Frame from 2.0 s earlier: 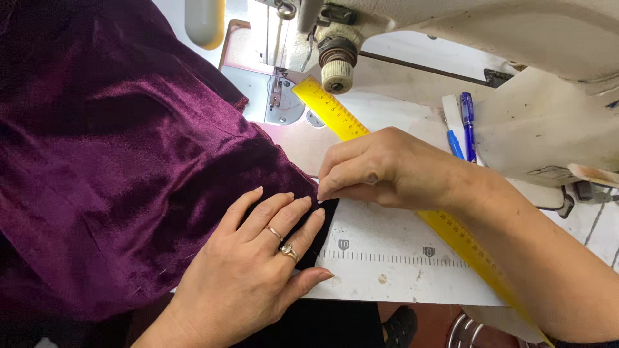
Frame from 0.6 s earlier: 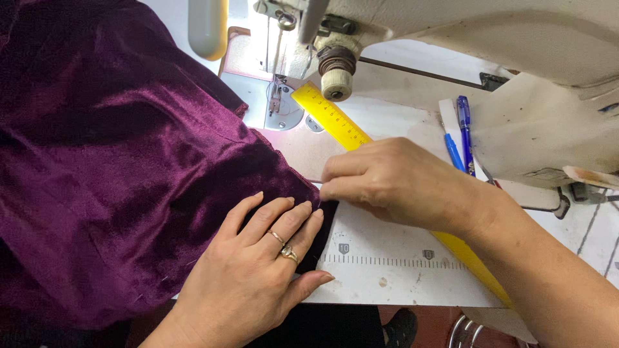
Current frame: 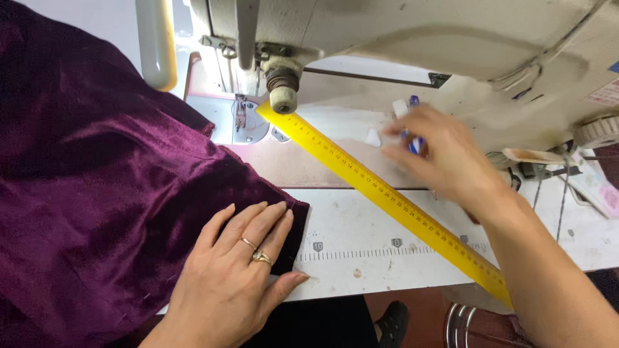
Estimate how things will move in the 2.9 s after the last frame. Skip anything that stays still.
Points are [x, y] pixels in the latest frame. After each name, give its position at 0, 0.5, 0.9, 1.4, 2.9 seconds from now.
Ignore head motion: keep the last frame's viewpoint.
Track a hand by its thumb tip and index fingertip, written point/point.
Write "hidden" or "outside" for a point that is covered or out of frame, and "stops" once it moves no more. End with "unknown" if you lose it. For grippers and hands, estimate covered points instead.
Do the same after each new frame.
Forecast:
yellow plastic ruler: [389, 199] [382, 194] [384, 185] [424, 262] [394, 277]
left hand: [305, 275]/[292, 217] [293, 251]/[273, 177] [302, 273]/[293, 212] [257, 234]/[253, 200] [296, 250]/[298, 221]
right hand: [387, 150]/[383, 134] [411, 233]/[399, 204] [410, 209]/[403, 191] [467, 316]/[457, 263] [440, 331]/[434, 281]

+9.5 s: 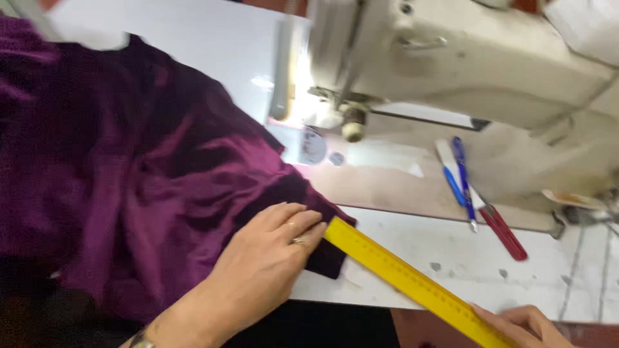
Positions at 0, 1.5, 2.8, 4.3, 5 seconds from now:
yellow plastic ruler: [426, 292] [457, 335] stops
left hand: [302, 251]/[328, 224] [369, 286]/[372, 266] [368, 283]/[371, 264] [367, 290]/[370, 268] [367, 289]/[370, 268]

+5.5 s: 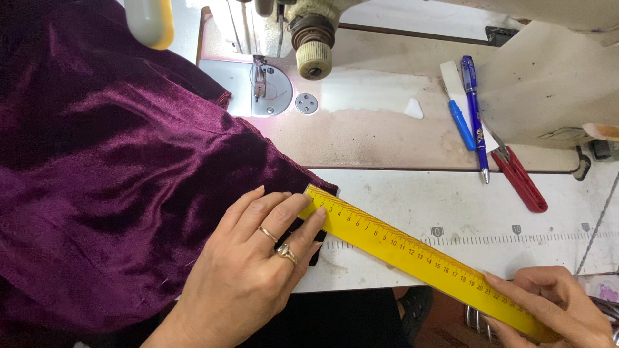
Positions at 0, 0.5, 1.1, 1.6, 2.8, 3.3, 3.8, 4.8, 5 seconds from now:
yellow plastic ruler: [431, 269] [430, 270] [430, 270] [443, 278] [440, 286] [434, 280] stops
white tailor's chalk: [413, 109] [413, 109] [413, 109] [413, 109] [384, 127] [343, 165] [332, 160] hidden hidden
left hand: [318, 240]/[320, 213] [319, 240]/[322, 214] [321, 240]/[323, 212] [317, 240]/[323, 216] [358, 263]/[333, 223] [356, 263]/[334, 220] [357, 257]/[328, 209] [339, 262]/[330, 213] [340, 263]/[330, 214]
right hand: [492, 320]/[489, 275] [490, 321]/[483, 276] [490, 319]/[482, 277] [529, 300]/[516, 262] [376, 131]/[389, 121] [343, 170]/[330, 158] [336, 163]/[324, 156] [327, 166]/[337, 186] [323, 175]/[334, 191]

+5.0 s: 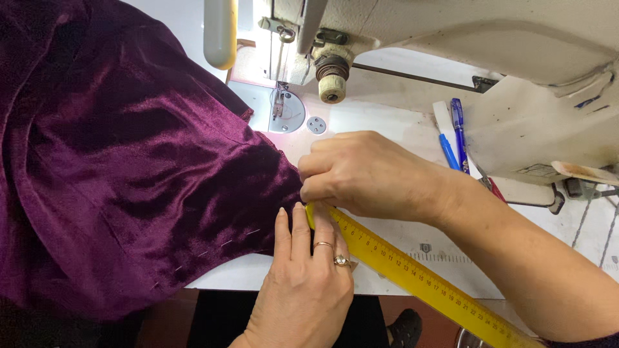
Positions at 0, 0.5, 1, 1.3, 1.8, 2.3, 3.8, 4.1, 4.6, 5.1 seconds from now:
yellow plastic ruler: [418, 280] [417, 280] [414, 278] [413, 277] [413, 276] [414, 278] [461, 249] [445, 190] [448, 197] [448, 203]
white tailor's chalk: hidden hidden hidden hidden [329, 177] hidden [544, 314] [498, 240] [445, 181] [449, 184]
left hand: [338, 260]/[332, 217] [339, 259]/[332, 220] [335, 255]/[332, 218] [335, 260]/[332, 221] [332, 254]/[329, 213] [334, 256]/[332, 215] [278, 223]/[276, 185] [264, 224]/[267, 194] stops
right hand: [328, 183]/[338, 195] [317, 178]/[330, 191] [319, 175]/[332, 195] [327, 175]/[327, 195] [327, 168]/[336, 175] [351, 166]/[350, 177] [549, 318]/[539, 310] [503, 244]/[504, 235] [448, 183]/[450, 177] [452, 185]/[452, 180]

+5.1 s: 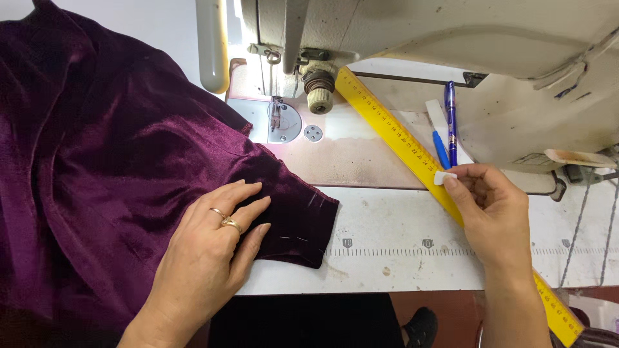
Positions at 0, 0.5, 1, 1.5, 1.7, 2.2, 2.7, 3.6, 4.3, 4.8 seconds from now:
yellow plastic ruler: [445, 196] [442, 203] [435, 189] [468, 195] [464, 189] [461, 190] [476, 194] outside outside outside
white tailor's chalk: [445, 178] [430, 187] [419, 192] [416, 193] [416, 193] [416, 193] [416, 193] [416, 193] [416, 193] [421, 196]
left hand: [266, 228]/[267, 199] [266, 228]/[267, 199] [265, 231]/[267, 200] [265, 226]/[269, 198] [261, 220]/[264, 200] [232, 220]/[252, 206] [228, 213]/[245, 202] [291, 159]/[306, 156] unknown
right hand: [447, 179]/[447, 175] [435, 190]/[437, 182] [431, 193]/[430, 177] [441, 205]/[444, 183] [456, 215]/[463, 192] [479, 234]/[494, 213] [508, 244]/[533, 236] outside outside [454, 212]/[455, 199]

